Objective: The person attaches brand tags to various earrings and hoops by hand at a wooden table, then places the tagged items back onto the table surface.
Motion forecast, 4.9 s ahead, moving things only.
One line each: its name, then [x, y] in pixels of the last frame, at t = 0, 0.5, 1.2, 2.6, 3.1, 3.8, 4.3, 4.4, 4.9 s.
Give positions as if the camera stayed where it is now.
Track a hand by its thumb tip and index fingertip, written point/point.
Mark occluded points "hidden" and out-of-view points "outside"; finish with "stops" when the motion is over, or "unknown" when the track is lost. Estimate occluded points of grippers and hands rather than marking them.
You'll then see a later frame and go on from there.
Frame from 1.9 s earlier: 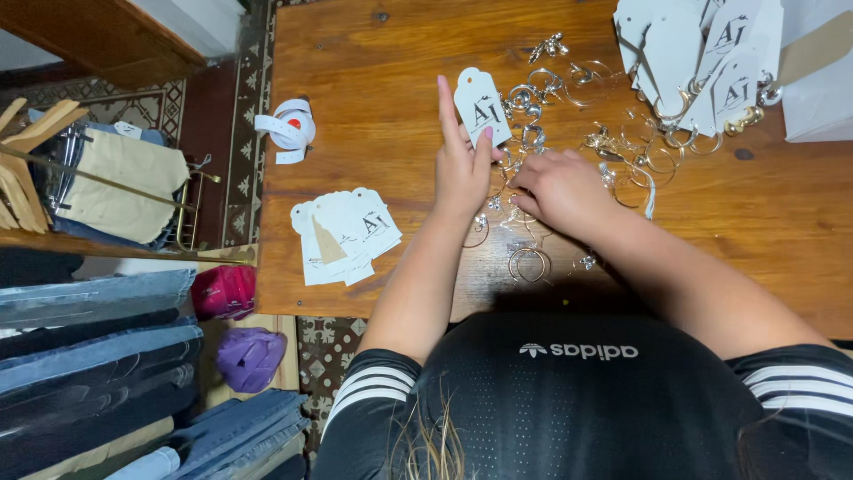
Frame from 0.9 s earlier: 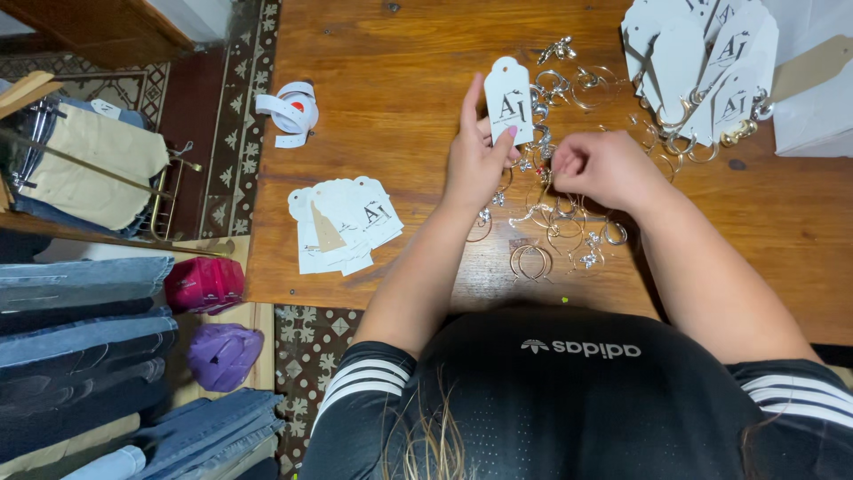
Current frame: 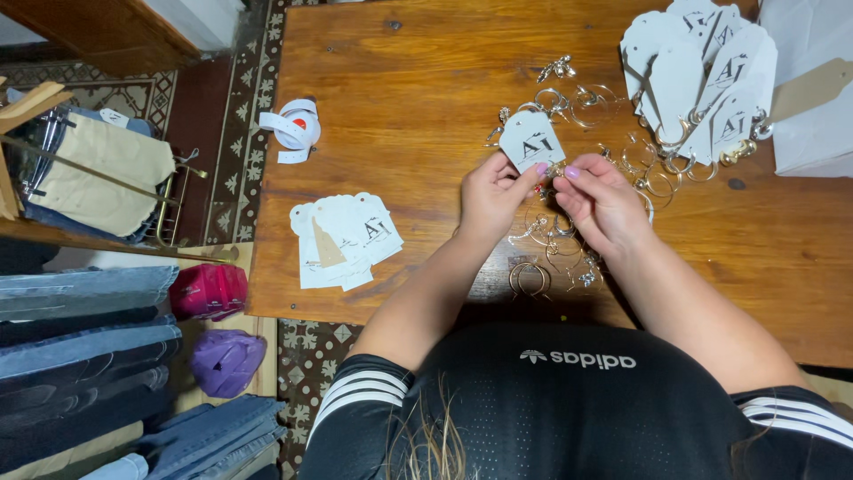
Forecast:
white AJ brand tag with brown back: [530, 141] [535, 160] [539, 150] [530, 153] [527, 145] [508, 119] [505, 121] [503, 121] [517, 131]
small gold earring: [554, 171] [560, 171] [558, 174] [561, 188] [558, 187] [569, 178] [584, 173] stops
left hand: [544, 169]/[535, 157] [541, 171]/[536, 155] [543, 169]/[542, 160] [551, 182]/[548, 168] [542, 174]/[539, 168] [517, 139]/[517, 148] [508, 138]/[519, 140] [506, 137]/[518, 140] [526, 157]/[509, 121]
right hand: [573, 174]/[574, 167] [574, 175]/[576, 173] [568, 179]/[569, 172] [566, 185]/[567, 170] [569, 187]/[568, 174] [578, 186]/[578, 177] [598, 184]/[599, 177] [617, 214]/[626, 212] [610, 256]/[631, 253]

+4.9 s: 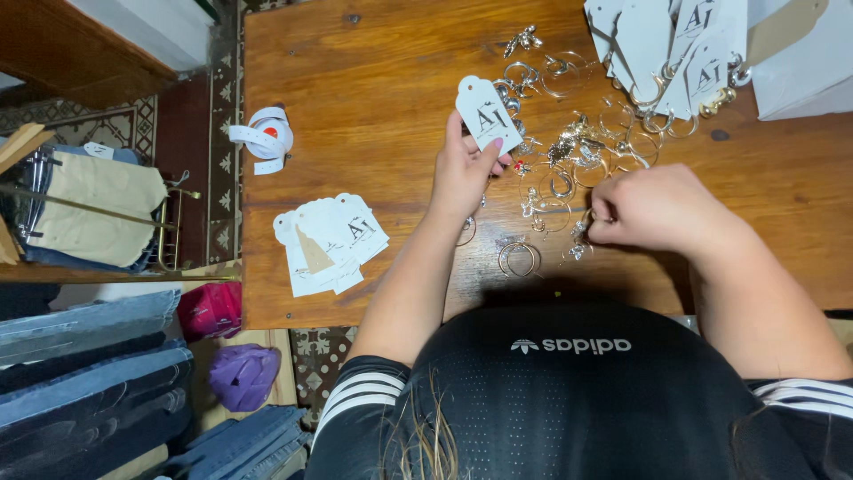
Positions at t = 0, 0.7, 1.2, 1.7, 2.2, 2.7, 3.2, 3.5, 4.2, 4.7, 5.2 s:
white AJ brand tag with brown back: [486, 116] [516, 119] [505, 117] [508, 117] [501, 118] [504, 119] [516, 124] [520, 124] [529, 136] [528, 137] [521, 143]
small thick silver hoop earring: [588, 219] [540, 168] [540, 153] [545, 150] [535, 154] [530, 150] [531, 156] [537, 162] [532, 171] [532, 171] [541, 175]
left hand: [499, 142]/[477, 107] [526, 161]/[539, 154] [508, 145]/[516, 150] [516, 149]/[523, 153] [507, 145]/[513, 147] [513, 148]/[518, 148] [517, 151]/[524, 141] [524, 156]/[532, 148] [522, 158]/[529, 156] [518, 158]/[529, 152] [522, 165]/[531, 160]
right hand: [596, 232]/[618, 227] [552, 170]/[549, 164] [550, 157]/[553, 145] [557, 148]/[560, 142] [541, 169]/[542, 154] [531, 167]/[532, 152] [539, 151]/[541, 142] [549, 159]/[552, 147] [538, 169]/[539, 158] [540, 165]/[538, 153] [545, 170]/[542, 157]

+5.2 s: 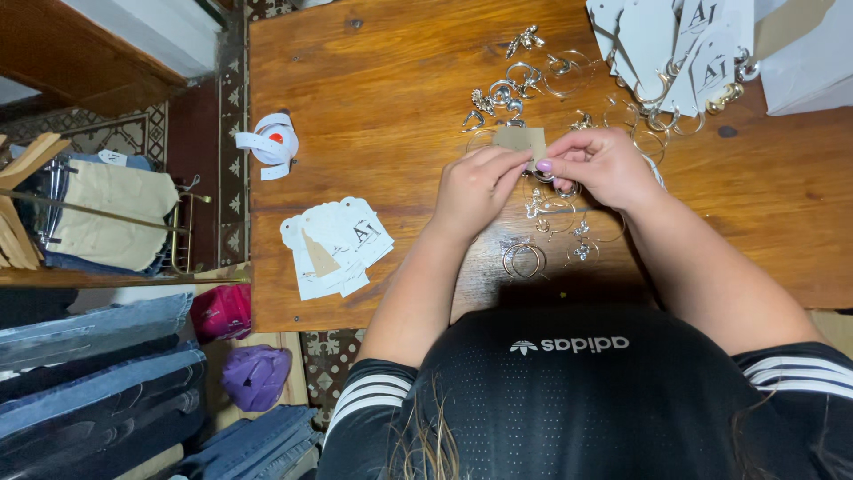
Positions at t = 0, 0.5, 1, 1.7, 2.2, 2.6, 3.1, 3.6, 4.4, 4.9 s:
white AJ brand tag with brown back: [520, 143] [514, 144] [514, 143] [511, 144] [508, 151] [506, 159] [509, 162] [514, 154] stops
left hand: [520, 164]/[529, 160] [521, 164]/[524, 156] [521, 162]/[523, 159] [519, 166]/[520, 161] [523, 176]/[519, 169] [521, 176]/[519, 173] [525, 182]/[525, 183] [528, 177]/[528, 174] [522, 166]/[524, 162] [530, 171]/[531, 164]
right hand: [544, 169]/[542, 156] [543, 168]/[542, 156] [546, 168]/[545, 155] [542, 172]/[540, 159] [539, 174]/[535, 164] [541, 175]/[536, 170] [542, 179]/[536, 175] [547, 180]/[543, 170] stops

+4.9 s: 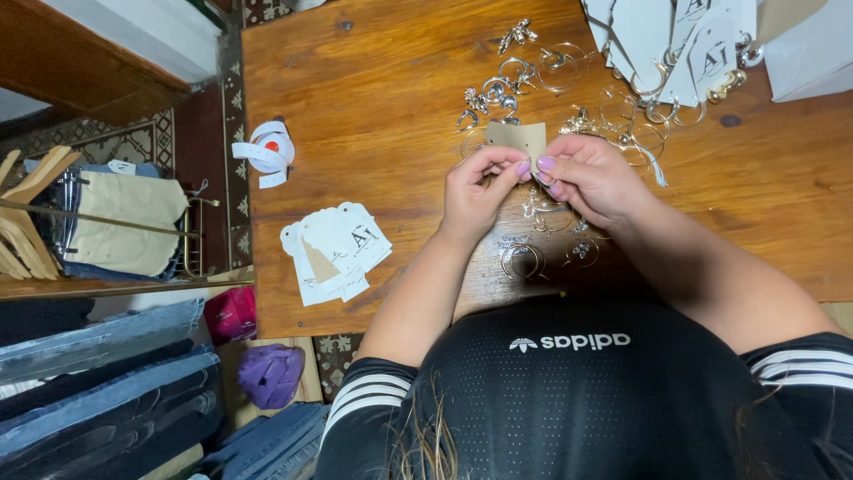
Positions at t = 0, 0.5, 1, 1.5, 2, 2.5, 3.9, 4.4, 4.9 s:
white AJ brand tag with brown back: [516, 141] [509, 138] [508, 132] [513, 125] [497, 111] [487, 104] [512, 123] [499, 117] [507, 127]
small thick silver hoop earring: [541, 176] [537, 170] [531, 170] [537, 160] hidden hidden [522, 161] hidden hidden
small thick silver hoop earring: hidden hidden hidden hidden hidden [552, 177] [530, 162] [536, 169] [529, 159]
left hand: [528, 164]/[529, 157] [503, 155]/[501, 158] [501, 146]/[508, 144] [514, 154]/[508, 145] [490, 142]/[488, 139] [482, 127]/[484, 119] [514, 153]/[522, 145] [507, 145]/[514, 138] [519, 158]/[523, 149]
right hand: [542, 161]/[537, 160] [543, 159]/[536, 151] [540, 161]/[524, 147] [544, 152]/[530, 141] [559, 179]/[578, 182] [557, 186]/[577, 180] [535, 170]/[517, 167] [545, 166]/[537, 157] [540, 156]/[528, 166]

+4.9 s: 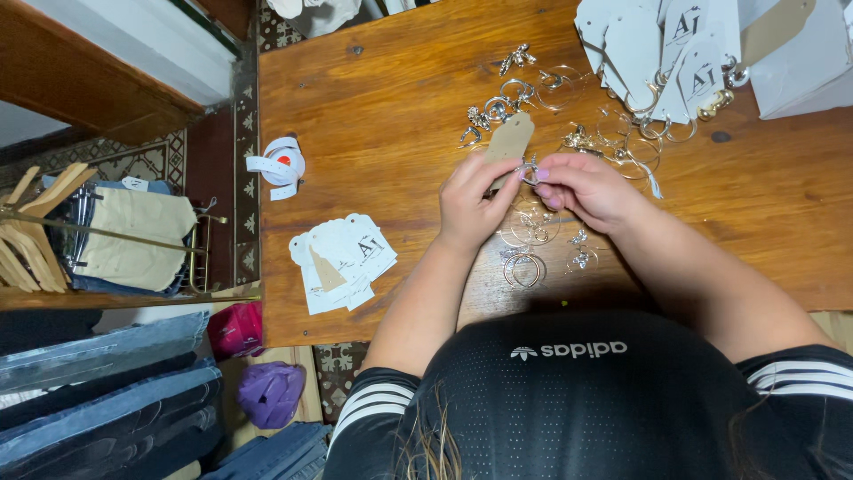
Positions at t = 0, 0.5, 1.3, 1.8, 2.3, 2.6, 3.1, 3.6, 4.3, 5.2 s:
white AJ brand tag with brown back: [509, 141] [520, 143] [508, 150] [499, 147] [500, 146] [501, 147] [499, 145] [513, 140] [519, 169] [511, 165]
small thick silver hoop earring: hidden hidden [504, 201] [493, 199] [494, 200] [496, 199] [497, 196] [507, 181] hidden hidden
small thick silver hoop earring: [530, 173] [533, 173] [525, 195] [527, 190] [529, 193] [524, 193] [518, 189] [525, 180] [527, 178] [528, 190]
left hand: [520, 170]/[525, 162] [523, 172]/[524, 169] [508, 160]/[512, 149] [507, 157]/[507, 148] [511, 157]/[511, 148] [515, 158]/[515, 148] [513, 156]/[514, 146] [504, 157]/[503, 143] [514, 175]/[517, 170] [521, 184]/[522, 189]
right hand: [541, 171]/[530, 181] [538, 163]/[535, 182] [530, 171]/[514, 187] [527, 184]/[525, 196] [527, 187]/[526, 199] [528, 187]/[518, 181] [527, 190]/[516, 171] [542, 163]/[536, 154] [534, 176]/[524, 168] [533, 184]/[529, 179]

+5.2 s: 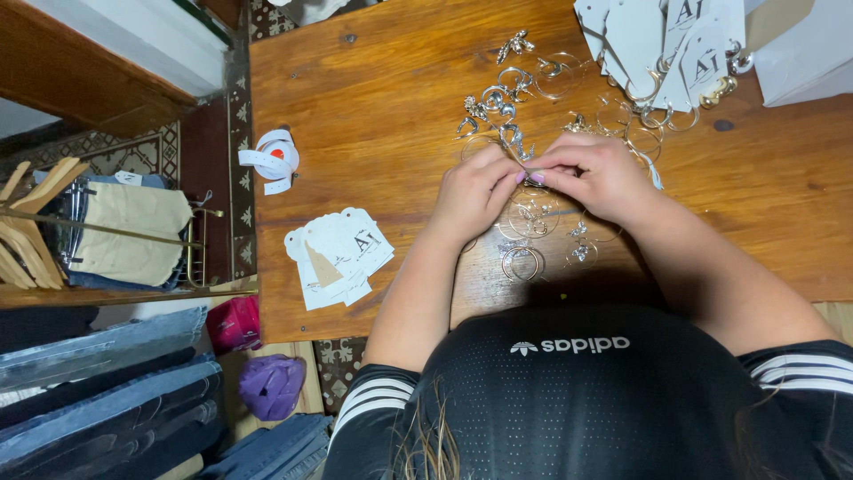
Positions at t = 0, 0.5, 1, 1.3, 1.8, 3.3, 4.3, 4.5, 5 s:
white AJ brand tag with brown back: [512, 153] [515, 160] [708, 55] [716, 71] hidden [706, 91] stops
small thick silver hoop earring: hidden [519, 195] [694, 108] [698, 118] hidden [677, 133] stops
small thick silver hoop earring: [529, 179] [533, 192] [720, 107] [720, 117] hidden [709, 137] stops
white AJ brand tag with brown back: [365, 240] [365, 240] [365, 240] [365, 240] [360, 239] [406, 232] [412, 156] [414, 156] [421, 158]
left hand: [522, 173]/[523, 178] [524, 158]/[510, 175] [502, 145]/[508, 144] [446, 134]/[453, 125] [366, 247]/[333, 238] [408, 235]/[397, 215] [424, 173]/[424, 180] [424, 174]/[424, 178] [430, 177]/[431, 176]
right hand: [534, 173]/[530, 167] [530, 170]/[538, 132] [734, 58]/[736, 56] [752, 65]/[761, 34] unknown

